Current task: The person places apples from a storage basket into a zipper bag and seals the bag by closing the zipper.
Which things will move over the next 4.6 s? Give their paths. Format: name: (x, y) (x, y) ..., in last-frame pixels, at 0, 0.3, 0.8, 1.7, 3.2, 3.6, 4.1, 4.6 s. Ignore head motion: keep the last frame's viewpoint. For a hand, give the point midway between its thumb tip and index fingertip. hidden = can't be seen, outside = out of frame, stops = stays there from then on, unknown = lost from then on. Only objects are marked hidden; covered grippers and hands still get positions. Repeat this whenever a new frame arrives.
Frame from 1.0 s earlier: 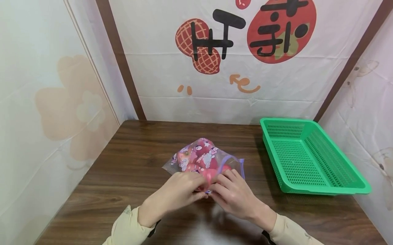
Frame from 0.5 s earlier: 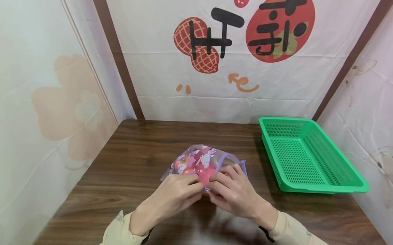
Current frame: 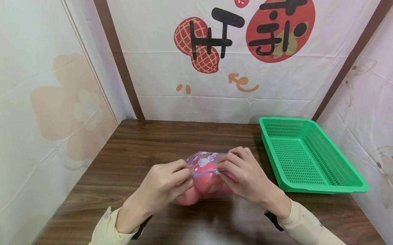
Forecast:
clear printed zipper bag of apples: (204, 177) (205, 179) (204, 177) (197, 161) (184, 184) (185, 184) (180, 179) (168, 165)
left hand: (183, 177) (174, 169) (164, 161) (148, 139) (145, 208) (173, 190) (168, 188) (154, 173)
right hand: (209, 170) (217, 162) (229, 157) (238, 140) (212, 201) (194, 190) (186, 185) (169, 171)

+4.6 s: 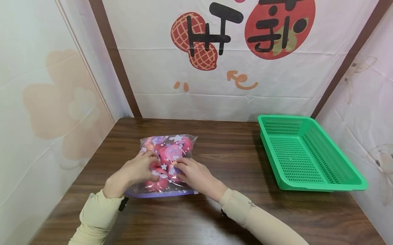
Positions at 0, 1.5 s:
clear printed zipper bag of apples: (166, 165) (143, 140)
left hand: (152, 173) (128, 146)
right hand: (168, 171) (140, 146)

